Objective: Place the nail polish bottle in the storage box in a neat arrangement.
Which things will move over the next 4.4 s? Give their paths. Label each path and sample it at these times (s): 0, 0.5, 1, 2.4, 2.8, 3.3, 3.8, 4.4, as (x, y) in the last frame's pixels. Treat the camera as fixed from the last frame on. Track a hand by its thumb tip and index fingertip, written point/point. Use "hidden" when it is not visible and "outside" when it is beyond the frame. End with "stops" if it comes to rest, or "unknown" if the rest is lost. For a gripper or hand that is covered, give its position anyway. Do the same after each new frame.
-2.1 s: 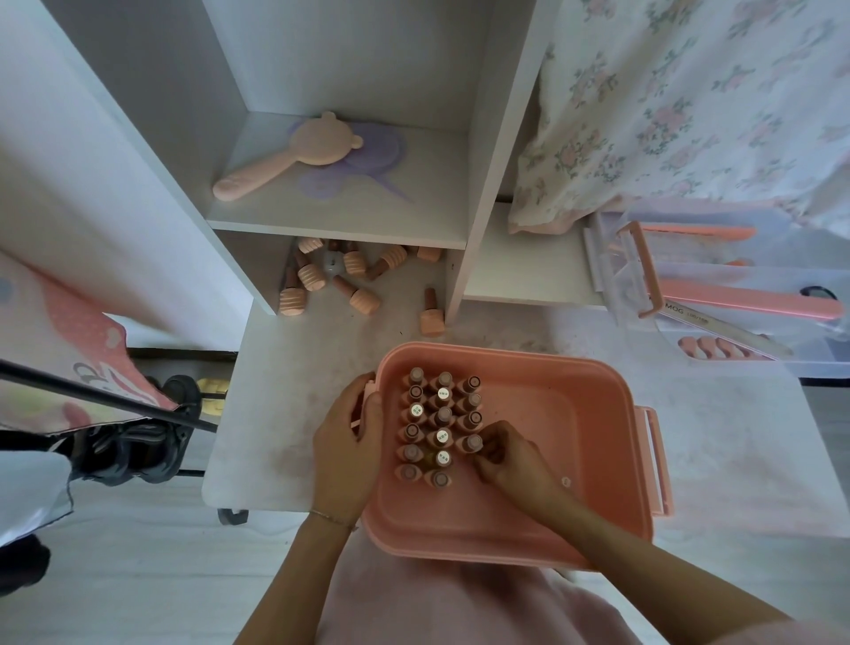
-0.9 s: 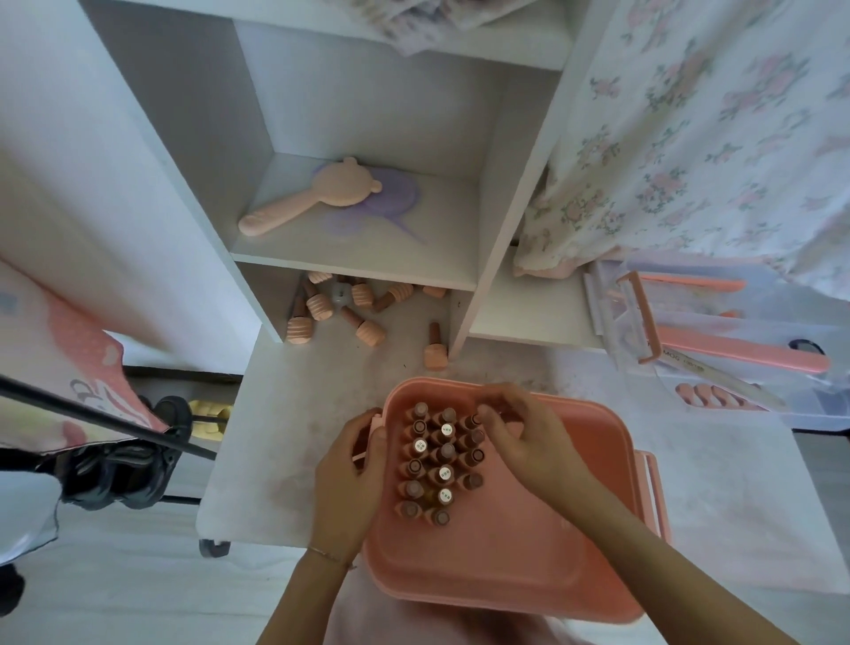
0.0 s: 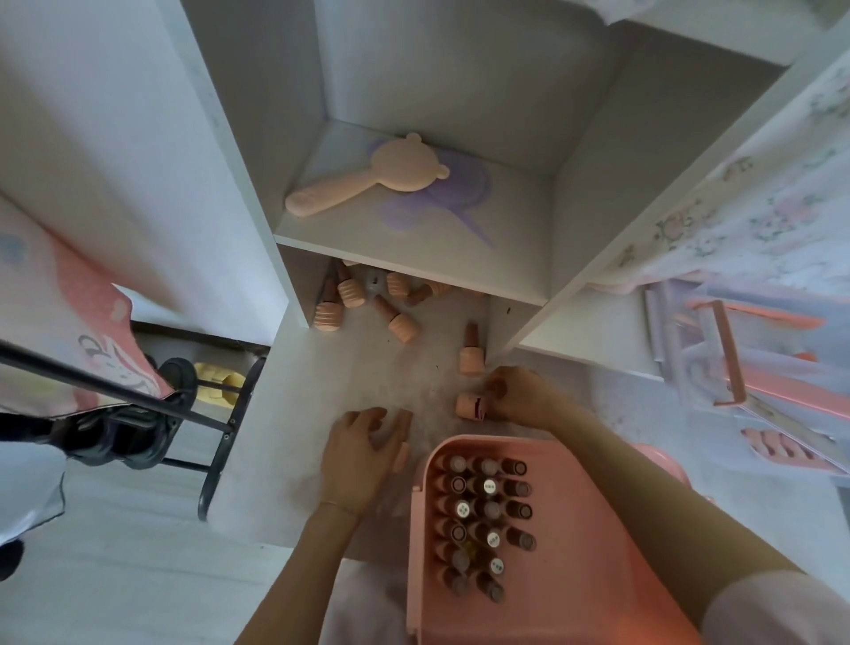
pink storage box: (558, 559) (558, 559) (566, 574) (568, 488) stops
pink nail polish bottle: (474, 407) (477, 388) (575, 478) (539, 492) (534, 494) (525, 494) stops
pink nail polish bottle: (398, 446) (380, 427) (399, 465) (426, 400) stops
left hand: (404, 417)/(385, 408) (389, 425)/(381, 409) (429, 450)/(417, 454) (438, 390)/(447, 404) (437, 390)/(443, 401) (438, 391)/(436, 404) stops
right hand: (490, 399)/(484, 389) (483, 393)/(492, 394) (579, 466)/(582, 463) (532, 496)/(534, 477) (540, 500)/(535, 492) (539, 514)/(528, 491) (524, 493)/(528, 495) (521, 496)/(524, 495)

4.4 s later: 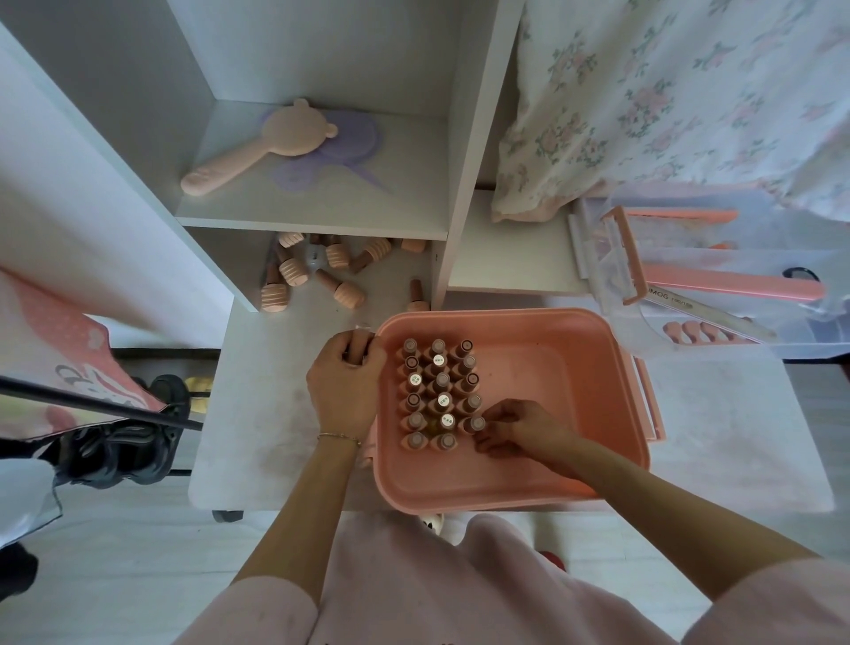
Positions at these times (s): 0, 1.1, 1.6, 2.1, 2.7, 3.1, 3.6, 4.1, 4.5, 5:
pink nail polish bottle: (356, 348) (421, 393) (524, 397) (538, 408) (490, 449) (485, 453) (488, 448) (473, 441) stops
left hand: (371, 341)/(374, 355) (417, 379)/(415, 349) (387, 360)/(380, 340) (374, 377)/(357, 342) (376, 368)/(357, 335) stops
right hand: (476, 427)/(479, 425) (420, 415)/(418, 389) (525, 409)/(520, 379) (514, 422)/(520, 409) (487, 452)/(484, 436) (478, 449)/(476, 431) (486, 443)/(481, 428) (473, 435)/(467, 425) stops

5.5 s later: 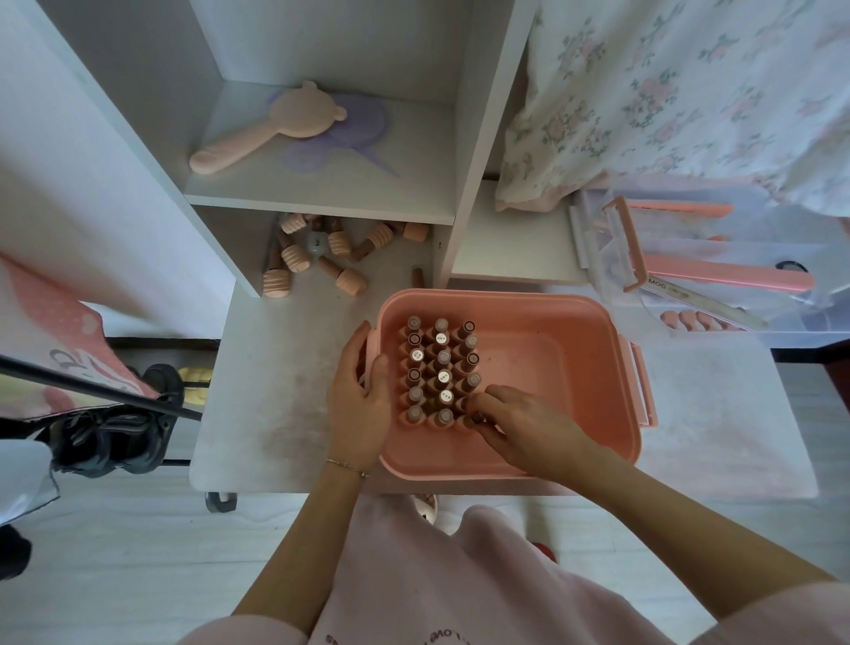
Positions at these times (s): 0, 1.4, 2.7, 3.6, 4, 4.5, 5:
pink nail polish bottle: (345, 278) (345, 278) (345, 278) (332, 265) (339, 263) (492, 318) (513, 338)
pink nail polish bottle: (276, 278) (276, 278) (276, 278) (274, 270) (295, 323) (306, 324) (378, 286)
left hand: (381, 351)/(365, 321) (381, 351)/(364, 321) (321, 355)/(324, 336) (299, 300)/(271, 271) (300, 342)/(292, 341) (309, 324)/(306, 307) (388, 284)/(378, 269)
right hand: (472, 417)/(471, 409) (476, 417)/(470, 409) (367, 288)/(352, 266) (328, 278)/(335, 266) (320, 277)/(320, 257) (468, 330)/(475, 322) (500, 347)/(495, 330)

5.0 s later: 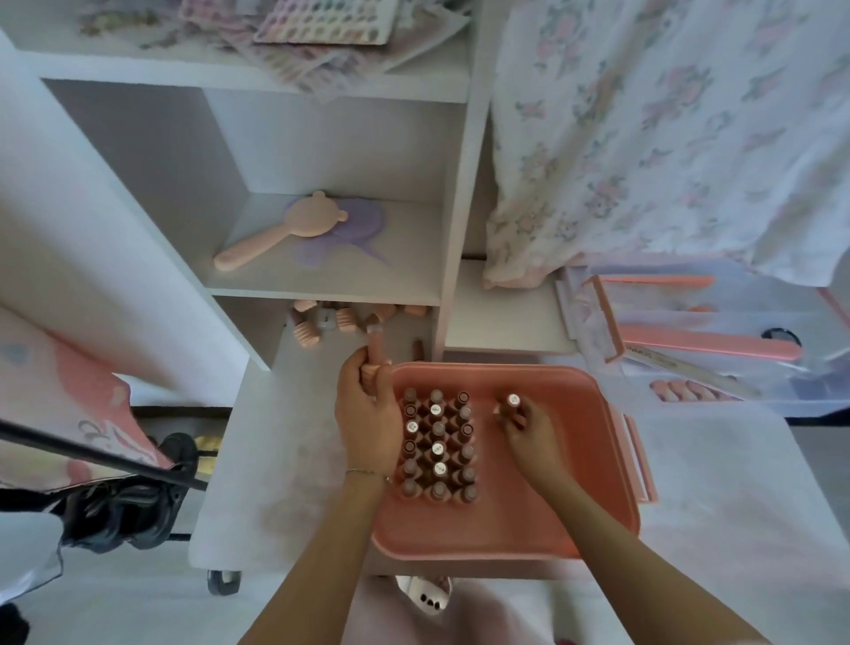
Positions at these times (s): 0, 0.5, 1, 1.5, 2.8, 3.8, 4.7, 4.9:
pink nail polish bottle: (510, 407) (493, 404) stops
pink nail polish bottle: (373, 362) (387, 366) (387, 366) (388, 366) (508, 414) (494, 423) stops
left hand: (382, 360)/(374, 346) (390, 368)/(380, 349) (390, 371)/(380, 353) (391, 371)/(381, 352) (431, 397)/(432, 380) (374, 403)/(383, 388) stops
right hand: (497, 416)/(492, 400) (486, 413)/(490, 399) (482, 412)/(485, 398) (481, 414)/(484, 398) (499, 433)/(492, 409) (496, 436)/(497, 422) (493, 434)/(496, 422) (499, 434)/(505, 422)

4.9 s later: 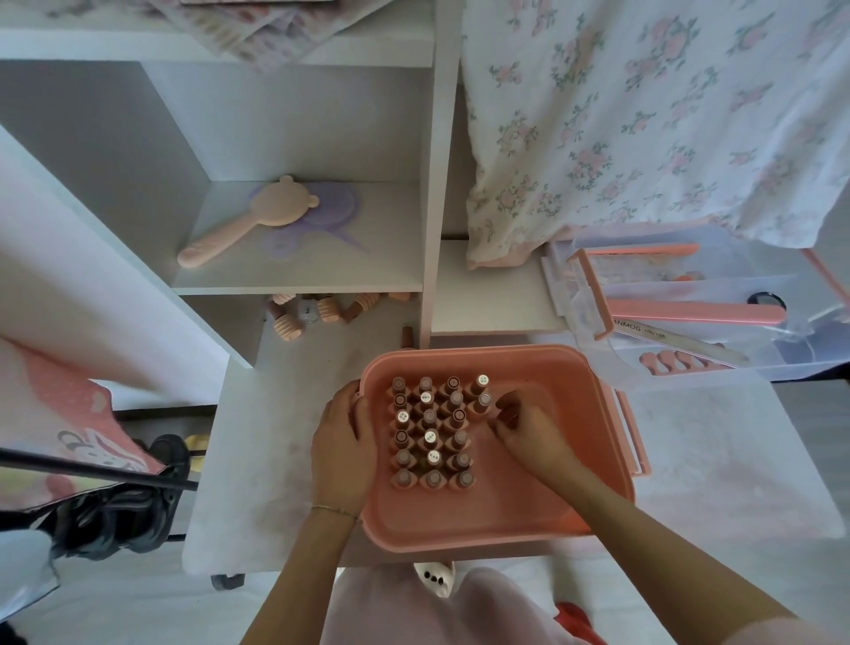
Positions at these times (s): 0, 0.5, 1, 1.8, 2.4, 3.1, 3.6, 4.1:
pink nail polish bottle: (363, 305) (363, 305) (363, 305) (330, 369) (305, 385) (435, 393) (506, 434) (506, 430)
pink nail polish bottle: (287, 324) (287, 324) (287, 324) (267, 363) (251, 395) (302, 397) (362, 405) (368, 406)
left hand: (360, 396)/(368, 381) (361, 394)/(375, 377) (274, 409)/(266, 385) (299, 337)/(284, 307) (256, 415)/(241, 382) (316, 385)/(311, 360) (375, 403)/(361, 375) (378, 404)/(363, 376)
right hand: (491, 416)/(496, 404) (415, 365)/(405, 350) (327, 348)/(323, 305) (332, 371)/(331, 343) (305, 396)/(309, 389) (431, 406)/(437, 386) (498, 429)/(498, 419) (502, 437)/(501, 431)

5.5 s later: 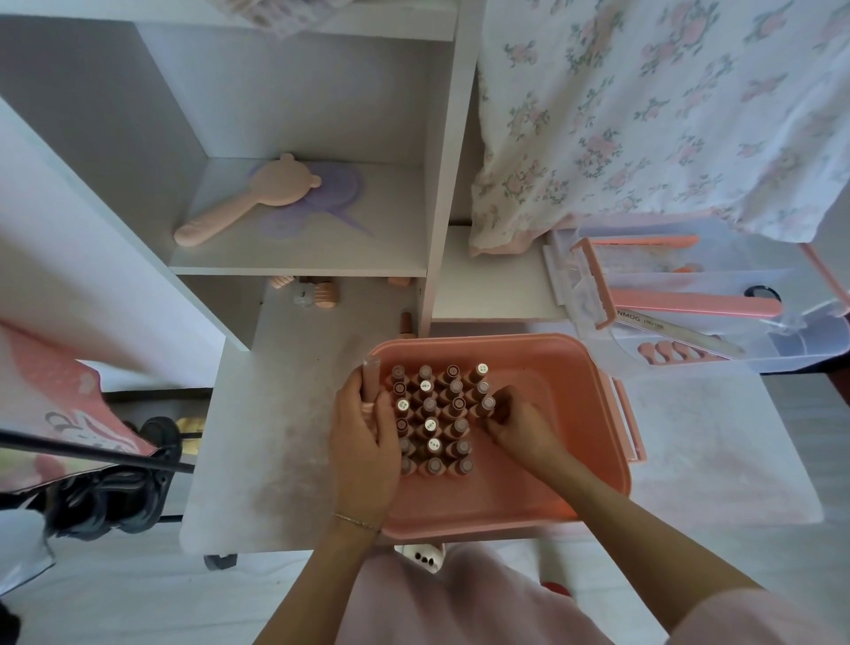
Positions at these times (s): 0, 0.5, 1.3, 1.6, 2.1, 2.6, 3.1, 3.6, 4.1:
pink nail polish bottle: (369, 391) (369, 391) (475, 398) (536, 412) (496, 437) (492, 429) (487, 427) stops
left hand: (381, 391)/(366, 363) (384, 388)/(373, 362) (434, 383)/(430, 341) (369, 378)/(365, 352) (364, 379)/(371, 356) stops
right hand: (479, 416)/(489, 404) (488, 423)/(500, 405) (462, 418)/(460, 394) (517, 421)/(530, 410) (491, 442)/(493, 429) (489, 438)/(494, 427) (484, 436)/(494, 424) (484, 439)/(494, 421) (502, 412)/(499, 403)

